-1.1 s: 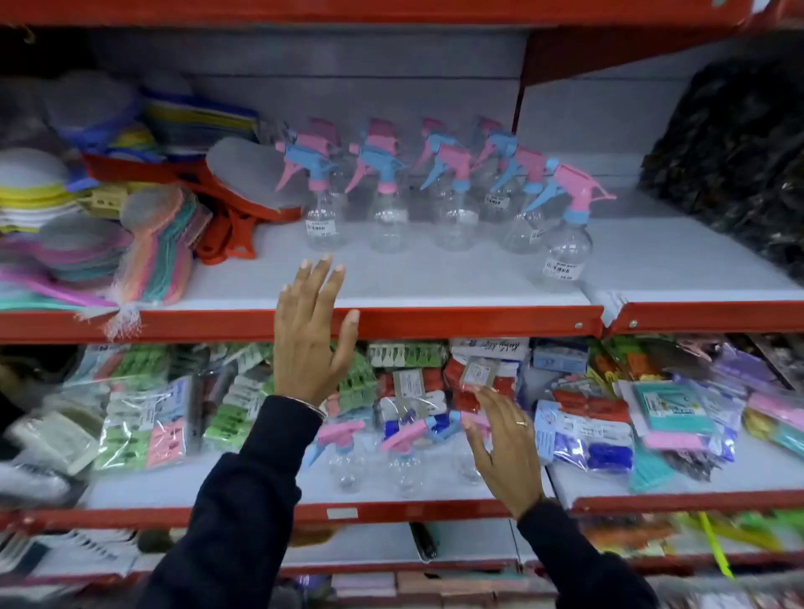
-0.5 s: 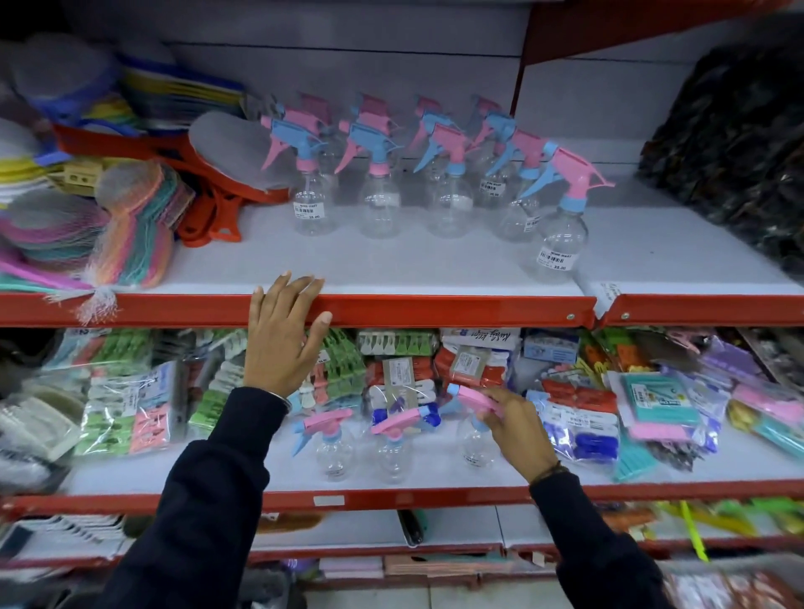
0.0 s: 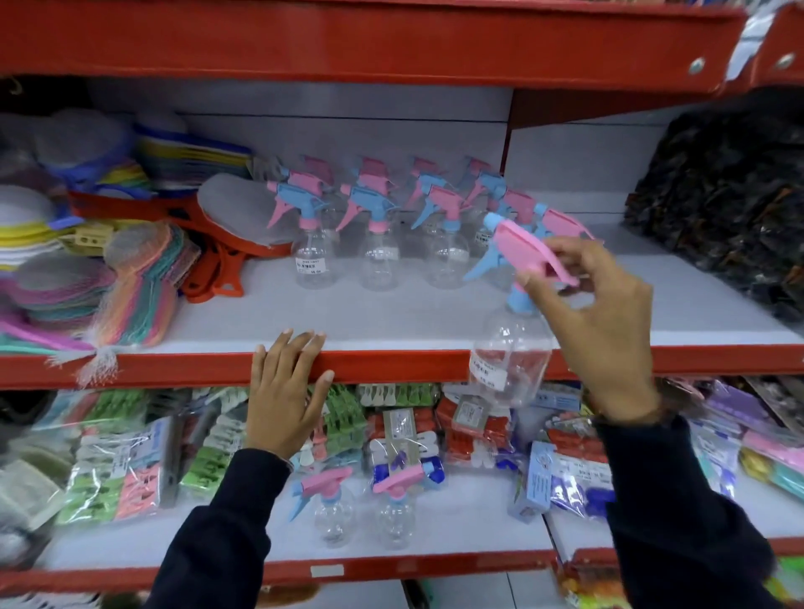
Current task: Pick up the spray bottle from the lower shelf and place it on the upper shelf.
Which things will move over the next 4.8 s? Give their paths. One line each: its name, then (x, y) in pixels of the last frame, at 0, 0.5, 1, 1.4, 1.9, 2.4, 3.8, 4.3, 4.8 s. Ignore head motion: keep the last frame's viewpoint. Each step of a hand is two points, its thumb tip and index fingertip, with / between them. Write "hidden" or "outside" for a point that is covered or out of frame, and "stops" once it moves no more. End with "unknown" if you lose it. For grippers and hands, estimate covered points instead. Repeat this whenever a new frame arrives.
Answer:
clear spray bottle with pink and blue trigger: (515, 320) (462, 275) stops
clear spray bottle with pink and blue trigger: (397, 507) (397, 507) (397, 507) (397, 507) (397, 507) (401, 499) (374, 271) (375, 274) (362, 272)
left hand: (327, 368)/(320, 338) (327, 365)/(322, 338) (328, 364)/(323, 337) (327, 363)/(320, 335) (309, 365)/(305, 332) (309, 365)/(304, 332) (292, 364)/(295, 335) (293, 364)/(296, 334) (259, 360)/(258, 331)
right hand: (522, 269)/(536, 237) (468, 242)/(482, 231) (437, 302)/(488, 268) (448, 295)/(490, 265) (390, 485)/(433, 476) (378, 494)/(410, 495) (365, 256)/(380, 242) (377, 263)/(388, 251) (360, 323)/(362, 300)

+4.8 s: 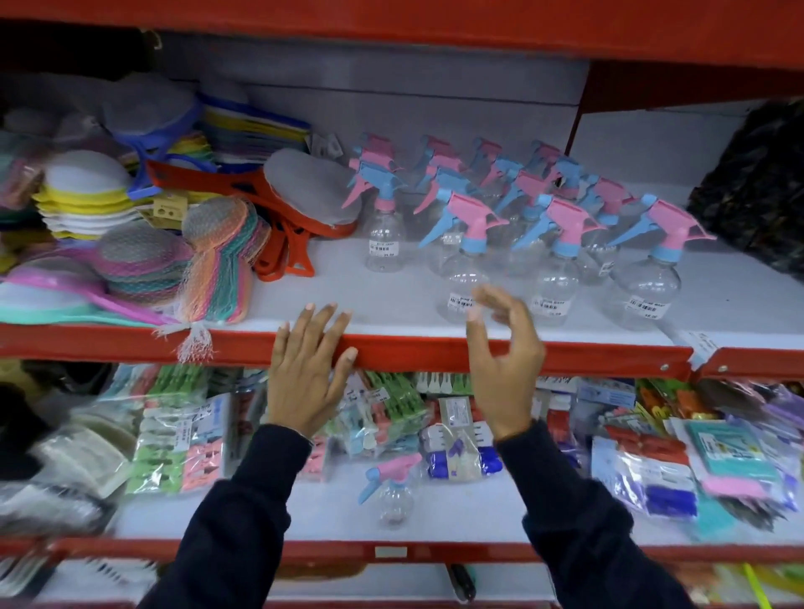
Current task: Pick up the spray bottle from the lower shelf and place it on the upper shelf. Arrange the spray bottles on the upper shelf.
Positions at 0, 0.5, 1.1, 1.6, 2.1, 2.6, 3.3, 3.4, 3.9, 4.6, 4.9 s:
clear spray bottle with pink and blue trigger: (396, 491) (396, 491) (426, 417) (381, 244) (377, 259) (372, 257) (379, 261) stops
left hand: (351, 343)/(344, 313) (322, 345)/(317, 314) (321, 345)/(319, 315) (322, 347)/(320, 317) (323, 346)/(322, 314) (329, 338)/(318, 301) (368, 291)/(352, 267) (365, 289)/(344, 267) (469, 307)/(437, 261) (564, 312)/(538, 265) (560, 316)/(525, 272)
right hand: (474, 312)/(478, 288) (401, 493)/(399, 450) (423, 404)/(432, 384) (375, 213)/(398, 212) (367, 237)/(397, 228) (382, 250)/(398, 237) (411, 253)/(399, 296) (428, 254)/(405, 276) (518, 248)/(484, 269) (629, 260)/(591, 262) (637, 256)/(580, 270)

